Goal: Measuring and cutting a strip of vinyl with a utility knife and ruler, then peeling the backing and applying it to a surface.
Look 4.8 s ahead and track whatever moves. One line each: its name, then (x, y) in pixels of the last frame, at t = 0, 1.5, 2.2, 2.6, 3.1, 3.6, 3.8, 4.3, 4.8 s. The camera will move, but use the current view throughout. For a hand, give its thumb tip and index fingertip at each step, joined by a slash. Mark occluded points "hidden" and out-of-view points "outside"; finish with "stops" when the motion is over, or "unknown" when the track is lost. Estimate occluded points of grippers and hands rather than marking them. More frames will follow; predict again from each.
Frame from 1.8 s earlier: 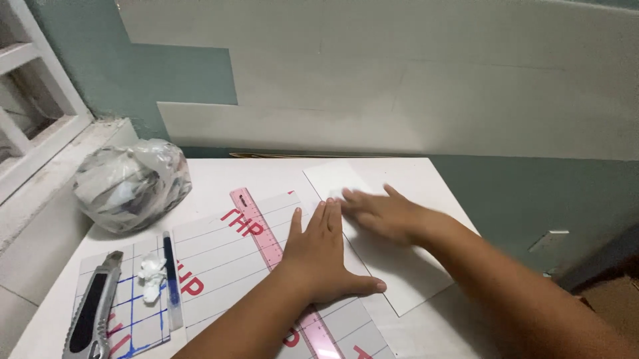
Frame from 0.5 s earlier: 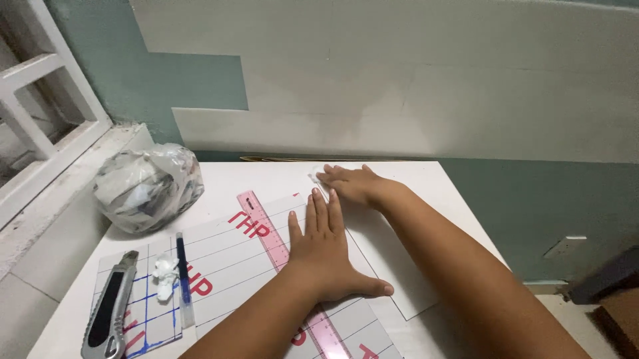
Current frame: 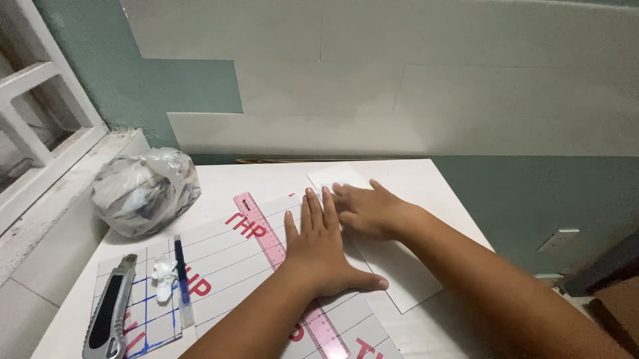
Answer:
white tissue wad: (330, 189) (389, 265) (360, 245) (394, 287) (358, 220) (402, 304) (371, 267) (373, 267) (392, 250)
left hand: (387, 290)/(324, 192) (388, 274)/(335, 195) (382, 286)/(334, 197) (382, 251)/(332, 199) (355, 221)/(331, 194) (360, 244)/(339, 210) (360, 244)/(339, 211) (350, 218)/(339, 215) (355, 241)/(340, 214)
right hand: (342, 214)/(324, 199) (428, 314)/(378, 272) (395, 277)/(357, 249) (446, 341)/(391, 296) (381, 248)/(355, 225) outside/(397, 310) (398, 310)/(369, 273) (395, 330)/(367, 279) (402, 284)/(389, 252)

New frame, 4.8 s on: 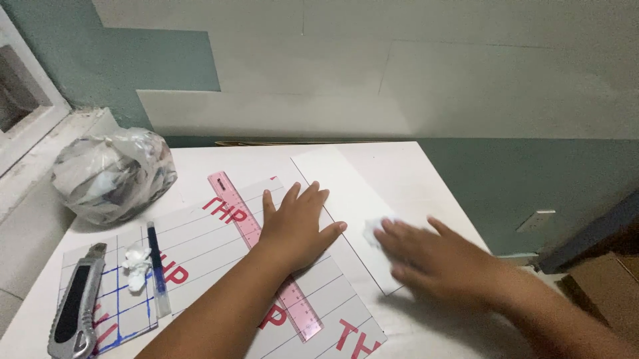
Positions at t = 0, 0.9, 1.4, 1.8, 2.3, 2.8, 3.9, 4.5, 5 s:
white tissue wad: (376, 232) (400, 253) (347, 194) (319, 147) (335, 175) (392, 259) (336, 194) (355, 221) (307, 161)
left hand: (339, 223)/(324, 197) (344, 223)/(324, 194) (346, 226)/(323, 196) (344, 225)/(322, 195) (344, 229)/(323, 195) (348, 229)/(321, 188) (346, 228)/(312, 187) (343, 229)/(320, 202) (343, 226)/(309, 191)
right hand: (386, 265)/(374, 234) (422, 323)/(398, 255) (357, 210)/(350, 197) (309, 148)/(319, 150) (330, 194)/(333, 182) (405, 333)/(387, 264) (340, 217)/(337, 198) (367, 258)/(355, 232) (300, 161)/(311, 164)

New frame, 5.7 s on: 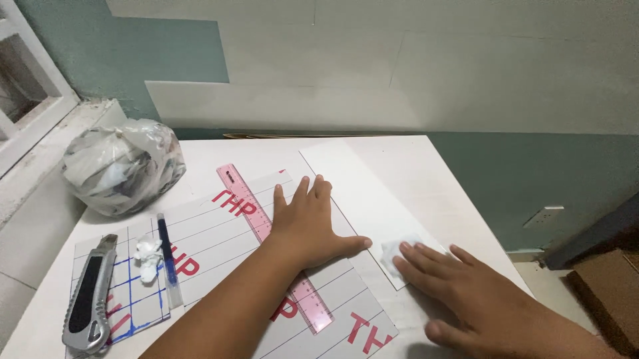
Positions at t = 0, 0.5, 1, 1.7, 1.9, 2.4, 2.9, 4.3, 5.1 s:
white tissue wad: (399, 253) (345, 204) (314, 157) (397, 265) (367, 224) (305, 152) (365, 220) (397, 245) (325, 142)
left hand: (372, 245)/(325, 183) (370, 251)/(325, 186) (373, 250)/(320, 186) (371, 260)/(318, 171) (371, 259)/(317, 170) (374, 254)/(317, 178) (375, 255)/(313, 170) (369, 243)/(318, 173) (367, 242)/(318, 174)
right hand: (417, 329)/(394, 259) (358, 230)/(345, 207) (304, 157)/(316, 161) (435, 336)/(395, 272) (390, 262)/(366, 226) (298, 143)/(311, 149) (391, 268)/(364, 229) (435, 303)/(395, 252) (312, 148)/(323, 146)

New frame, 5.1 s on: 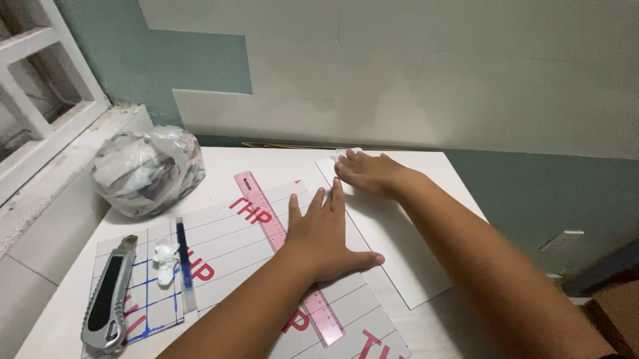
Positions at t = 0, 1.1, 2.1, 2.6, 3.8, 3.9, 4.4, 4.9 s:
white tissue wad: (343, 156) (350, 190) (407, 269) (339, 175) (355, 190) (343, 172) (358, 196) (402, 251)
right hand: (331, 161)/(340, 159) (353, 198)/(348, 190) (435, 347)/(403, 277) (336, 182)/(335, 176) (362, 213)/(352, 193) (335, 179)/(339, 174) (366, 223)/(358, 201) (424, 305)/(400, 254)

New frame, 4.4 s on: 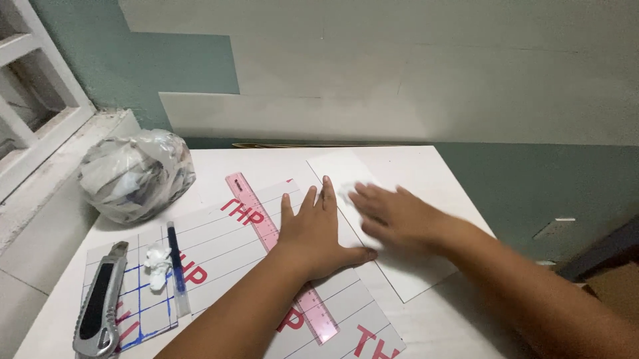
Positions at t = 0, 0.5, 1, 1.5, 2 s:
white tissue wad: (348, 192) (394, 245) (338, 157) (368, 205) (402, 250)
right hand: (357, 219)/(349, 197) (417, 296)/(392, 247) (326, 171)/(337, 159) (378, 253)/(368, 211) (425, 310)/(400, 254)

